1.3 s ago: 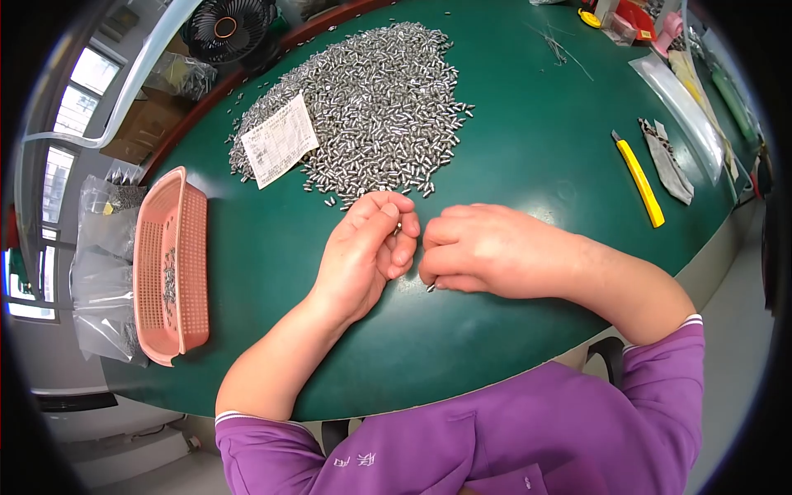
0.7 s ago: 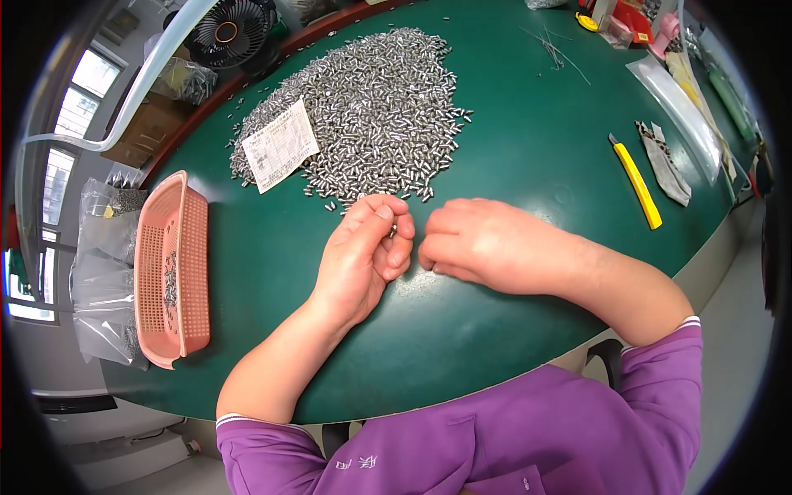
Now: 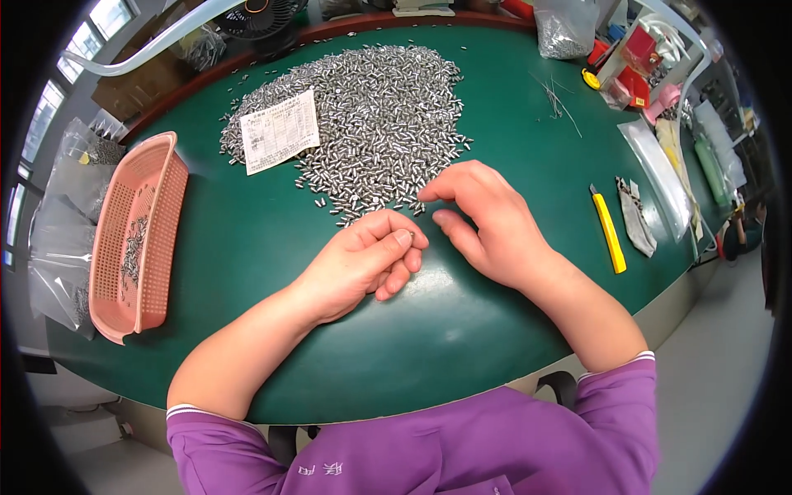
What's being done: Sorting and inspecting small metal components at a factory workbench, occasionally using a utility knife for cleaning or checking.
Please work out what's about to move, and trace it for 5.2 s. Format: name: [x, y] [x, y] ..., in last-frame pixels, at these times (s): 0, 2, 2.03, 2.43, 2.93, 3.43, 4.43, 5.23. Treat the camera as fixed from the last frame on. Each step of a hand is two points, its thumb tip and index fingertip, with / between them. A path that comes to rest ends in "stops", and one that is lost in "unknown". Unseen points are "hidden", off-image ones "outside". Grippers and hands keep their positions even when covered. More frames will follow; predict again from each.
handful of small metal pins: [394, 254] [399, 245] [399, 246] [391, 244] [392, 241] [382, 236] [388, 246] [394, 242]
left hand: [410, 230]/[421, 241] [402, 223]/[420, 225] [403, 223]/[419, 225] [409, 227]/[418, 230] [389, 211]/[413, 223] [407, 228]/[415, 224] [401, 220]/[411, 223] [398, 218]/[416, 228]
right hand: [442, 219]/[430, 200] [432, 221]/[430, 210] [431, 223]/[429, 211] [434, 216]/[421, 205] [439, 216]/[435, 205] [421, 224]/[413, 212] [432, 218]/[431, 207] [440, 211]/[430, 200]

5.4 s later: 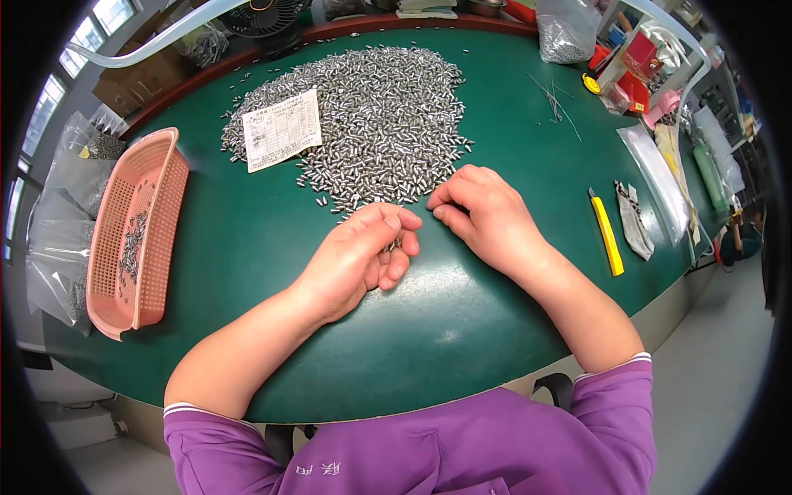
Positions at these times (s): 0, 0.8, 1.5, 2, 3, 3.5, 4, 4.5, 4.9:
left hand: [396, 215]/[416, 224] [406, 225]/[416, 229] [403, 227]/[415, 223] [404, 227]/[415, 224] [404, 220]/[419, 231] [410, 230]/[416, 225] [397, 219]/[415, 226] [411, 230]/[418, 227] [407, 225]/[417, 229]
right hand: [443, 213]/[440, 205] [446, 192]/[439, 181] [445, 206]/[427, 186] [447, 208]/[447, 200] [440, 213]/[439, 203] [426, 227]/[419, 215] [438, 217]/[430, 204] [422, 234]/[417, 221] [434, 215]/[421, 200]

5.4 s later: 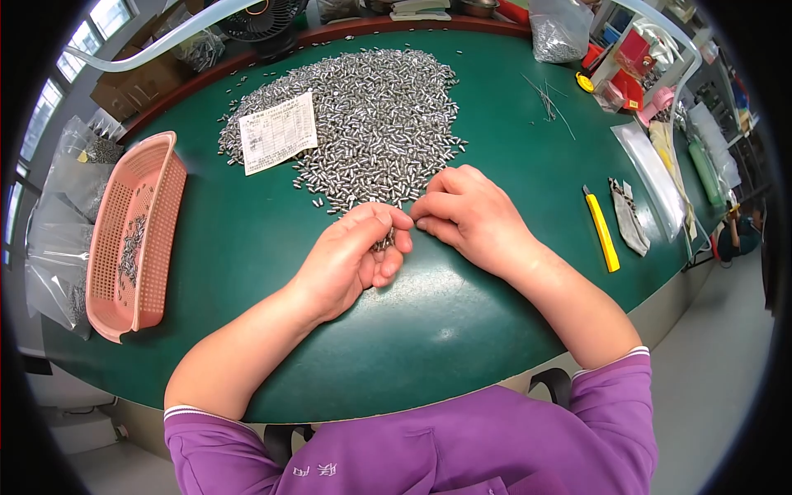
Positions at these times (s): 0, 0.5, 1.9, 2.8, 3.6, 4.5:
left hand: [386, 213]/[407, 222] [404, 228]/[408, 226] [402, 226]/[410, 221] [402, 224]/[408, 225] [392, 221]/[406, 225] [403, 225]/[408, 228]
right hand: [429, 225]/[423, 213] [415, 227]/[408, 220] [419, 221]/[414, 210] [418, 222]/[417, 213] [443, 194]/[438, 183] [428, 211]/[423, 201]

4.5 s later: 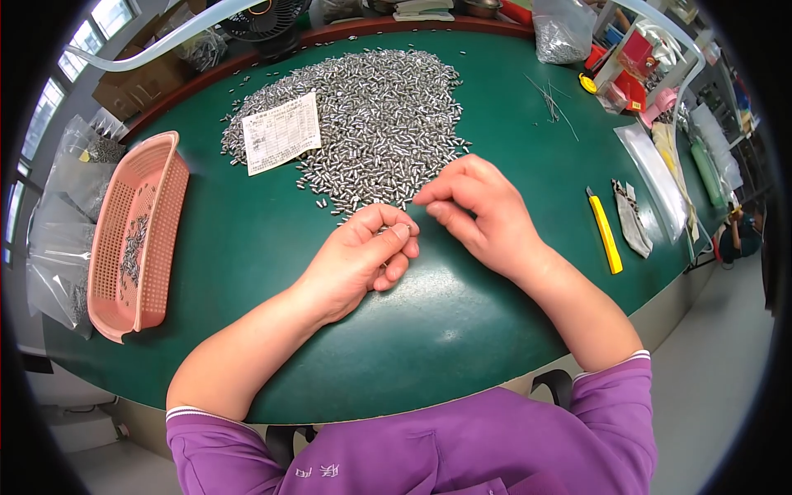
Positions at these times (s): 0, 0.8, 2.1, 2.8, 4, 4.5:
left hand: [407, 226]/[413, 229] [391, 214]/[412, 227] [398, 220]/[415, 226] [404, 224]/[414, 231] [407, 229]/[412, 226] [398, 220]/[412, 225]
right hand: [432, 212]/[428, 202] [449, 207]/[451, 199] [453, 192]/[450, 183] [441, 195]/[430, 185] [421, 225]/[415, 218] [426, 230]/[414, 214]

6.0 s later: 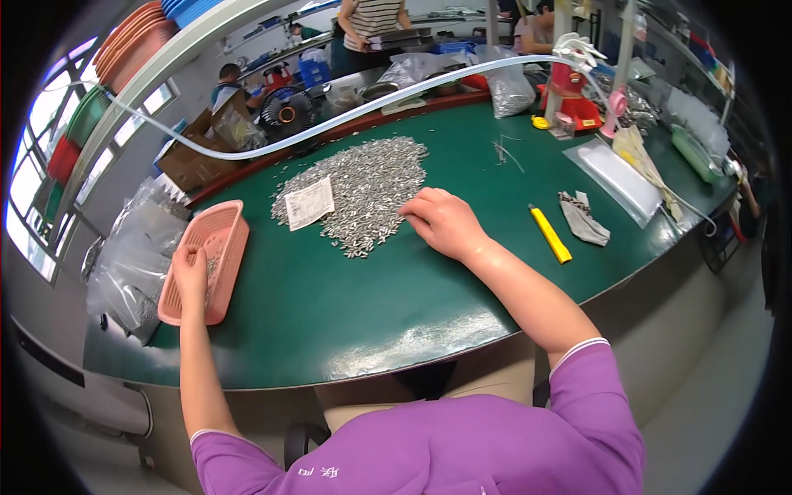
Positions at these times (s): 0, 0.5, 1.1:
yellow utility knife: [549, 234] [545, 230] [543, 293]
left hand: [204, 247]/[202, 250] [398, 301]/[396, 293] [427, 310]/[425, 302]
right hand: [415, 219]/[409, 213] [542, 247]/[550, 224] [542, 312]/[539, 291]

